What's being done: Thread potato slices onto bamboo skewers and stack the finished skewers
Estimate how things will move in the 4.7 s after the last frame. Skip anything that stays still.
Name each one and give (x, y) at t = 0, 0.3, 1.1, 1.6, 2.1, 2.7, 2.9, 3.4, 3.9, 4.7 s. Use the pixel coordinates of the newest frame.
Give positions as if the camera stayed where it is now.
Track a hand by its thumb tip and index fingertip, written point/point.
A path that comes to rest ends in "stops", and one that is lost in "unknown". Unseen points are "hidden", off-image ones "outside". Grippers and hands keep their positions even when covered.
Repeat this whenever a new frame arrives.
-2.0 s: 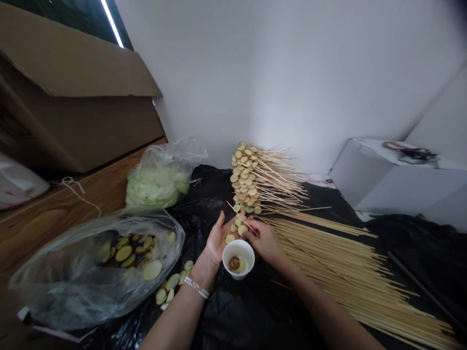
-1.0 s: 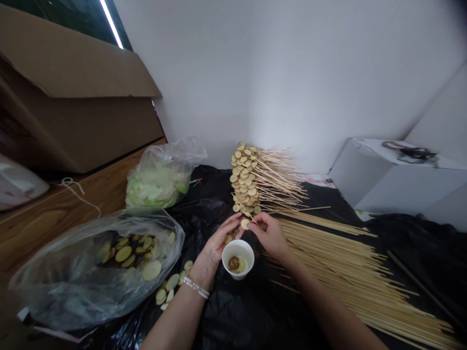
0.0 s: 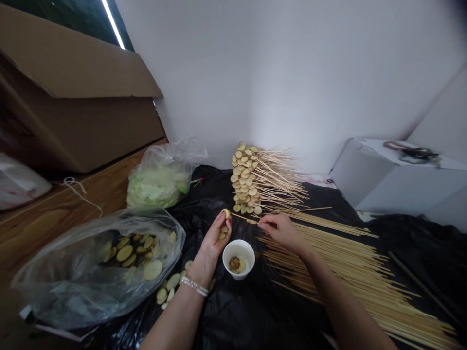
right hand: (261, 224)/(257, 229) (260, 226)/(256, 230) (257, 227)/(255, 234) (255, 228)/(253, 234) (253, 231)/(252, 241) (257, 229)/(256, 235) (257, 229)/(254, 233) stops

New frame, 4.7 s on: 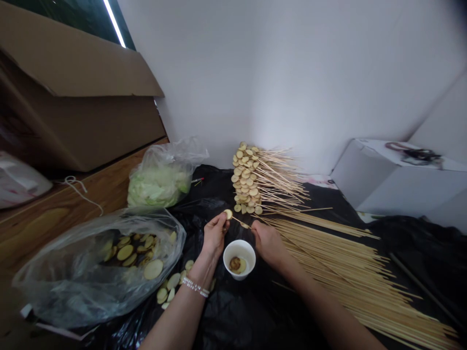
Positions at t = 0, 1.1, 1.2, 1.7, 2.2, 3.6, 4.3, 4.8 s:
bamboo skewer with potato slice: (247, 227) (247, 227) (246, 227) (247, 227) (248, 226) (239, 226) stops
left hand: (228, 214)/(227, 214) (232, 215)/(232, 216) (233, 216)/(232, 216) (235, 217)/(235, 218) (237, 218)/(236, 220) (219, 211)/(236, 208) (222, 211)/(242, 212) (223, 211)/(242, 212)
right hand: (254, 230)/(252, 236) (255, 229)/(252, 234) (254, 230)/(251, 235) (254, 230)/(252, 235) (257, 231)/(253, 233) (242, 232)/(242, 235) (239, 237)/(241, 239) (240, 237)/(241, 238)

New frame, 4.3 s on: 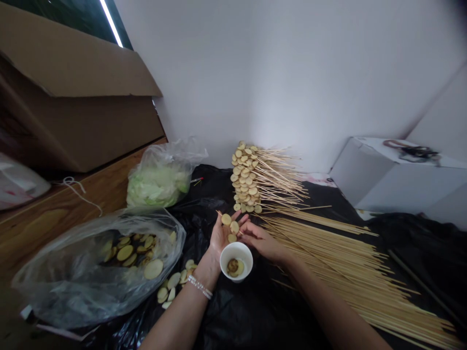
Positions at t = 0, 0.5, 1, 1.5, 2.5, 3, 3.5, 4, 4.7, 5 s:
bamboo skewer with potato slice: (236, 227) (236, 228) (245, 217) (246, 216) (250, 221) (250, 222) stops
round potato slice: (226, 219) (227, 219) (238, 206) (238, 205) (239, 216) stops
small potato slice: (232, 237) (231, 236) (237, 226) (237, 229) (224, 212) stops
small potato piece: hidden hidden (238, 233) (235, 232) (222, 228) (222, 228) hidden hidden hidden hidden
left hand: (222, 211)/(241, 211) (223, 211)/(241, 211) (224, 209)/(241, 210) (239, 218)/(239, 217) (223, 213)/(221, 208) (224, 212)/(222, 208) (224, 212)/(222, 211) (224, 212)/(223, 213) stops
right hand: (238, 236)/(240, 238) (239, 236)/(240, 237) (248, 226)/(247, 227) (249, 223)/(247, 225) (257, 225)/(251, 226) (257, 226)/(252, 227) (255, 227)/(249, 229) (256, 227)/(252, 232) stops

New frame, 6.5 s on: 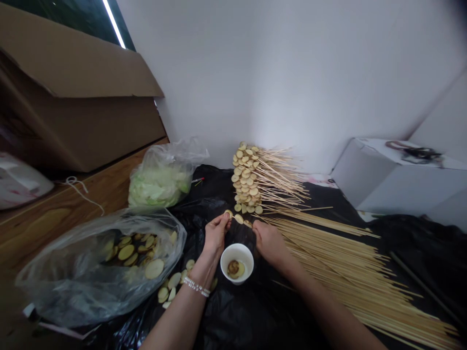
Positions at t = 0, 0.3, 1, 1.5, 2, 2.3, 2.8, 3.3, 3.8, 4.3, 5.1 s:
bamboo skewer with potato slice: (248, 225) (249, 226) (250, 225) (284, 185) (272, 145) (257, 145) (257, 150) hidden hidden hidden hidden
round potato slice: (239, 219) (239, 221) (241, 220) (278, 174) (263, 139) (248, 140) (247, 143) hidden hidden hidden hidden
small potato slice: (228, 214) (229, 215) (231, 215) (269, 166) (256, 134) (243, 136) (241, 139) hidden hidden hidden hidden
bare bamboo skewer: hidden hidden hidden hidden hidden hidden hidden hidden (304, 218) (305, 218) (271, 227)
left hand: (231, 214)/(230, 216) (232, 214)/(232, 216) (234, 214)/(234, 217) (236, 215)/(237, 217) (235, 214)/(235, 216) (235, 214)/(235, 217) (234, 214)/(235, 216) (233, 231)/(235, 210) (237, 231)/(237, 210) (237, 231)/(239, 211) (239, 218)/(241, 210)
right hand: (256, 229)/(254, 234) (255, 230)/(254, 238) (256, 229)/(254, 236) (287, 194)/(284, 193) (282, 152)/(276, 150) (265, 148)/(260, 148) (268, 152)/(263, 152) (309, 203)/(304, 202) (304, 216)/(302, 218) (311, 219)/(309, 223) (276, 229)/(273, 232)

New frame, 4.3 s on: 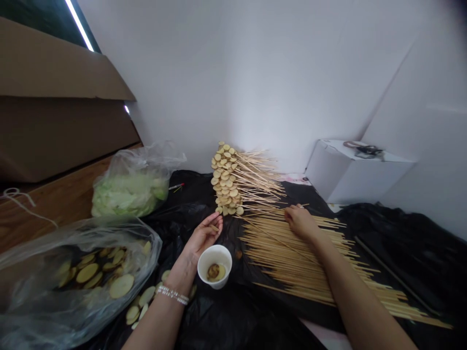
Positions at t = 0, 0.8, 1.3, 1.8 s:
bare bamboo skewer: (283, 216) (250, 227) stops
small potato piece: hidden (219, 228) (209, 222) (194, 218)
left hand: (217, 235)/(218, 214) (218, 221)/(221, 213) (211, 220)/(210, 206) (192, 212)/(195, 199)
right hand: (289, 216)/(288, 220) (256, 229)/(253, 231) (255, 231)/(253, 232) (258, 236)/(252, 232)

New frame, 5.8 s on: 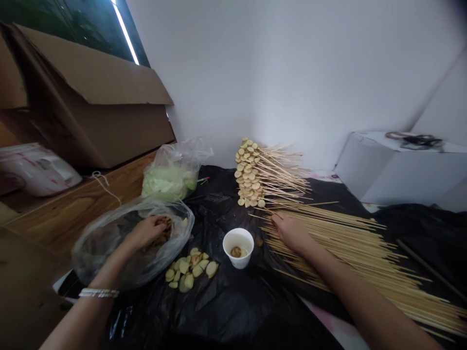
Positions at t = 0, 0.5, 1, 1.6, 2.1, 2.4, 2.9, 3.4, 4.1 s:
bare bamboo skewer: (273, 221) (273, 220) (272, 221) (272, 220) (273, 220) (277, 215) (286, 199) (261, 214) (268, 215)
handful of potato slices: hidden (190, 230) (235, 229) (230, 225) (237, 203) (240, 211) (240, 213) (243, 215) (245, 214)
right hand: (276, 224)/(274, 224) (276, 224)/(273, 224) (276, 225)/(273, 223) (276, 224)/(273, 224) (275, 223)/(273, 224) (279, 217)/(276, 219) (288, 204)/(284, 203) (257, 217)/(252, 211) (262, 211)/(255, 209)

